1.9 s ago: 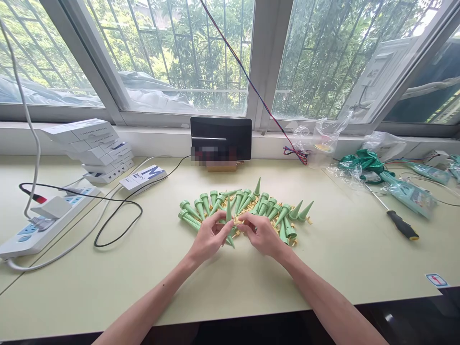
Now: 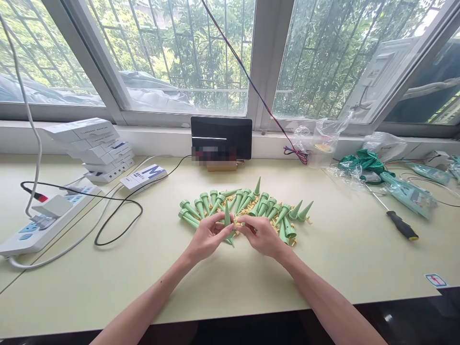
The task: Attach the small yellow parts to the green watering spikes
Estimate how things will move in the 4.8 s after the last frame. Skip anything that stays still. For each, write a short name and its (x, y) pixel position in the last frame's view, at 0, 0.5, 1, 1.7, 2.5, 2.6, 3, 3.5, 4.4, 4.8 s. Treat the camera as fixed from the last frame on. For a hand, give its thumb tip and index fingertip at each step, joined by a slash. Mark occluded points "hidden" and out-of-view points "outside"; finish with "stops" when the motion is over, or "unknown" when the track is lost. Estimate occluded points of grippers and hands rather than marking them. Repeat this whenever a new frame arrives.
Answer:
green plastic watering spike: (227, 218) (228, 217) (238, 222) (333, 198) (311, 203) stops
small yellow valve: (237, 225) (237, 224) (272, 218) (333, 208) (319, 208) stops
left hand: (235, 225)/(236, 224) (235, 224)/(236, 220) (239, 228)/(235, 225) (239, 231)/(238, 235) (239, 230)/(238, 236) (239, 230)/(238, 237) (239, 230)/(235, 239) stops
right hand: (239, 227)/(234, 229) (239, 225)/(235, 229) (238, 222)/(240, 223) (337, 194)/(338, 197) (315, 195)/(321, 192) (323, 196)/(328, 196) (260, 209)/(259, 212) (267, 203)/(262, 198) (269, 203)/(263, 196) (270, 198)/(265, 194)

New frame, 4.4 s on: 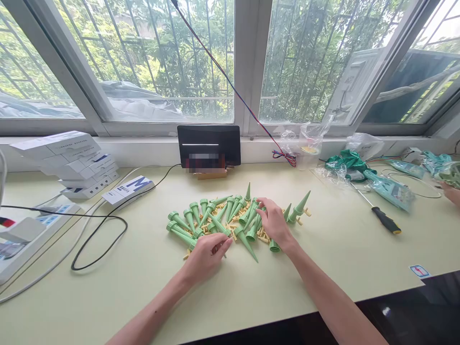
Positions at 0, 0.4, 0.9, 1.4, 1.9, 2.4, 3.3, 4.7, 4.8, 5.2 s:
green plastic watering spike: (254, 225) (254, 225) (225, 236) (224, 236) (219, 228) (218, 226) (218, 225) (218, 229) (218, 227) (223, 227)
left hand: (229, 240)/(226, 254) (230, 240)/(227, 250) (230, 240)/(232, 231) (229, 240)/(234, 237) (217, 224)/(217, 233) (213, 222)/(219, 228) (218, 227)/(218, 237) (218, 224)/(219, 231) (221, 226)/(221, 232) (225, 232)/(229, 231)
right hand: (260, 209)/(254, 203) (260, 205)/(255, 201) (238, 224)/(236, 223) (236, 230)/(234, 235) (239, 225)/(238, 231) (235, 235)/(232, 236) (236, 239)/(236, 246) (236, 229)/(234, 237) (235, 231)/(232, 237) (235, 234)/(231, 231)

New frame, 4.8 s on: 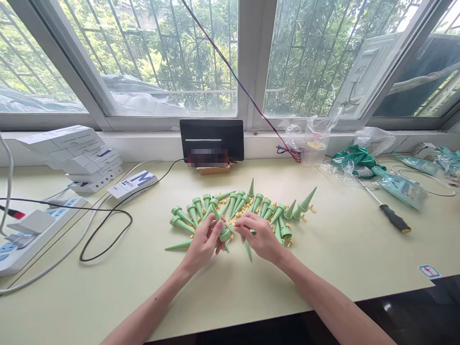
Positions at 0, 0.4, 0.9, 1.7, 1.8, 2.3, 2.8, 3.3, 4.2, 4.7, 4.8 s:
left hand: (223, 221)/(224, 227) (228, 227)/(232, 226) (228, 226)/(232, 225) (229, 227)/(233, 226) (230, 228)/(233, 227) (230, 229)/(233, 229) (230, 227)/(230, 228) stops

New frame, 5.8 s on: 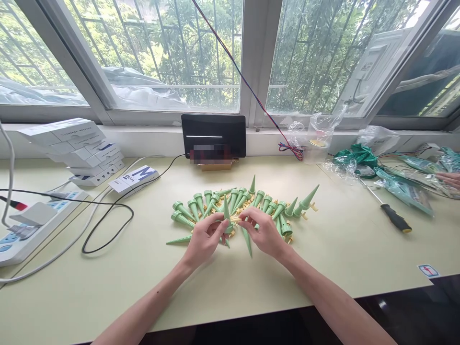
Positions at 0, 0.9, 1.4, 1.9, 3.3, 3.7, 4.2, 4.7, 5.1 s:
right hand: (240, 221)/(239, 223) (243, 220)/(245, 233) (241, 221)/(239, 223) (242, 222)/(244, 231) (243, 221)/(245, 232) (241, 223)/(238, 225) (242, 222)/(241, 227) (243, 221)/(247, 235) (240, 223)/(238, 224)

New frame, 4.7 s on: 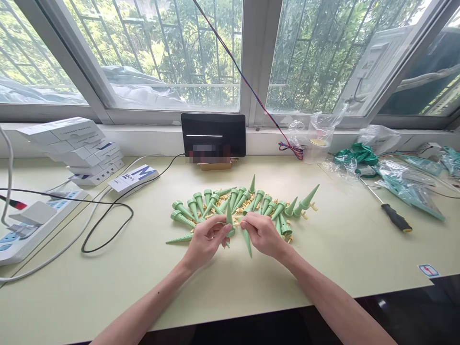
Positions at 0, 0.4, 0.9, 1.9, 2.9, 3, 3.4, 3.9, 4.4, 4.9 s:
right hand: (243, 221)/(247, 234) (240, 223)/(238, 224) (241, 221)/(242, 229) (239, 223)/(238, 224) (241, 222)/(251, 235) (241, 221)/(248, 235) (240, 222)/(238, 224) (241, 223)/(240, 229) (243, 222)/(245, 234) (243, 222)/(248, 236)

